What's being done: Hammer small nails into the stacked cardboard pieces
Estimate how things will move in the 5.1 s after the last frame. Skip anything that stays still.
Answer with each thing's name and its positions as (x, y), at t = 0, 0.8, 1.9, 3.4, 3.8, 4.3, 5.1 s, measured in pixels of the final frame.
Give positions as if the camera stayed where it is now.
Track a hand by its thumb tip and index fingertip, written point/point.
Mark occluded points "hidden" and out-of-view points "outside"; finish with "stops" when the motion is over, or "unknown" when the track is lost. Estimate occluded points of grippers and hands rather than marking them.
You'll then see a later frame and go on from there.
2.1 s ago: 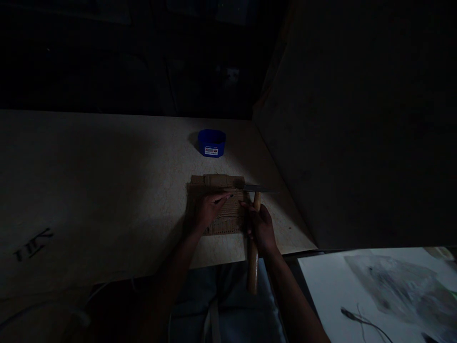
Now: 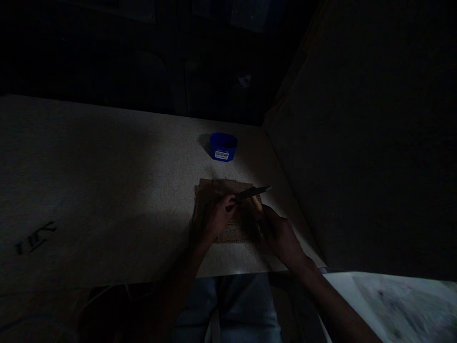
wooden-handled hammer: (260, 210) (264, 211) (261, 206) (262, 209) (258, 205) (253, 199) (253, 200)
right hand: (256, 215)/(251, 210) (261, 213)/(256, 212) (259, 213)/(254, 210) (259, 215)/(253, 210) (253, 208)/(250, 205) (239, 197)/(245, 202) (241, 196)/(246, 202)

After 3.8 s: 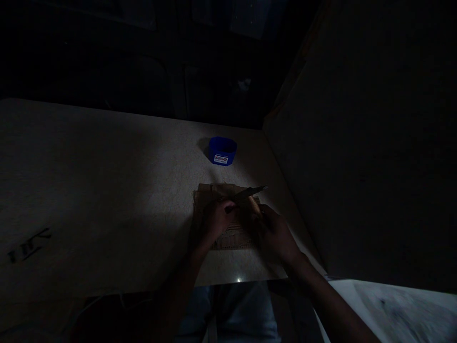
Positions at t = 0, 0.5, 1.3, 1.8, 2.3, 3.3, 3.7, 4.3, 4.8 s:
wooden-handled hammer: (258, 212) (252, 205) (252, 205) (265, 209) (259, 211) (254, 200) (253, 203) (253, 204) (265, 207)
right hand: (253, 215)/(249, 211) (238, 202)/(244, 208) (240, 202)/(245, 208) (264, 213)/(257, 213) (260, 217)/(251, 207) (245, 198)/(245, 198) (241, 202)/(246, 204) (240, 202)/(246, 203) (261, 207)/(253, 205)

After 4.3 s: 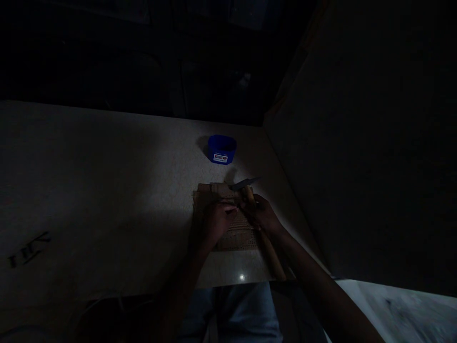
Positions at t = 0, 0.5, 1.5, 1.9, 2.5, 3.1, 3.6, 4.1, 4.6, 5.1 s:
wooden-handled hammer: (253, 204) (265, 208) (271, 222) (277, 232) (275, 229) (272, 229) (274, 251) (272, 264) (270, 279) (279, 258)
small dark nail: hidden hidden hidden hidden hidden hidden hidden hidden (67, 241) (226, 208)
left hand: (235, 210)/(239, 210) (235, 210)/(238, 215) (235, 210)/(239, 208) (234, 208)/(237, 200) (240, 208)/(244, 196) (240, 208)/(244, 196) (175, 219)/(173, 206) (20, 272)/(32, 262) (59, 249)/(67, 239) (228, 207)/(224, 204)
right hand: (240, 203)/(246, 203) (262, 208)/(253, 206) (267, 219)/(263, 224) (275, 228)/(272, 237) (273, 226)/(267, 231) (270, 226)/(265, 233) (271, 252)/(263, 243) unknown

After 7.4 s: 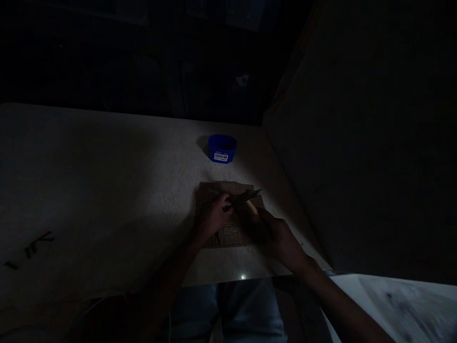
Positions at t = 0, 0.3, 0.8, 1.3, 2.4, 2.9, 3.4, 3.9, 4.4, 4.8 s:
wooden-handled hammer: (255, 212) (252, 212) (262, 212) (263, 216) (274, 220) (276, 234) (276, 244) (284, 257) (283, 247) (265, 222)
small dark nail: hidden hidden hidden hidden hidden hidden hidden (98, 222) (232, 201) (233, 201)
left hand: (233, 208)/(233, 199) (232, 208)/(232, 198) (234, 207)/(236, 199) (241, 205)/(243, 202) (232, 207)/(235, 198) (55, 254)/(51, 242) (4, 271)/(10, 273) (95, 230)/(100, 222) (234, 201)/(231, 201) (233, 201)/(233, 201)
right hand: (253, 218)/(246, 213) (252, 219)/(245, 214) (260, 214)/(253, 214) (261, 213)/(253, 215) (271, 218)/(265, 218) (272, 237)/(275, 253) (272, 249)/(274, 258) (282, 256)/(273, 247) (283, 245)/(270, 241) (261, 217)/(254, 221)

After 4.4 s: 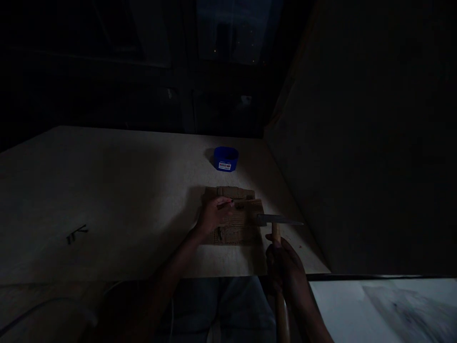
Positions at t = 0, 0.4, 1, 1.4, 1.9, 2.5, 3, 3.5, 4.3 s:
wooden-handled hammer: (277, 243) (262, 222) (260, 223) (260, 223) (264, 211) (251, 213) (258, 211) (264, 221) (265, 243)
left hand: (235, 203)/(232, 203) (234, 204)/(235, 204) (232, 205)/(236, 207) (233, 208)/(236, 208) (233, 209)/(236, 209) (232, 210)/(235, 213) (232, 210)/(236, 211) (234, 210)/(236, 209) (136, 220)/(134, 211)
right hand: (276, 240)/(267, 239) (258, 217)/(252, 221) (257, 218)/(250, 222) (257, 218)/(251, 221) (261, 213)/(254, 212) (249, 216)/(245, 218) (254, 212)/(250, 215) (261, 220)/(257, 227) (261, 245)/(256, 246)

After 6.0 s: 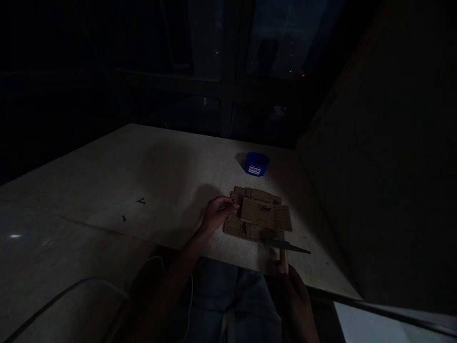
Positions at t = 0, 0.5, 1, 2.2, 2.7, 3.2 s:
wooden-handled hammer: (283, 269) (285, 225) (283, 222) (288, 211) (277, 211) (274, 214)
small dark nail: (236, 204) (257, 204) (260, 207) stops
left hand: (236, 206)/(233, 204) (257, 206)/(259, 206) (257, 206)/(260, 208) (252, 210)/(261, 210) (256, 210)/(261, 212) (255, 210)/(257, 214)
right hand: (280, 265)/(274, 264) (281, 219)/(276, 223) (276, 216)/(274, 217) (284, 213)/(278, 210) (274, 214)/(269, 212) (273, 217)/(267, 213)

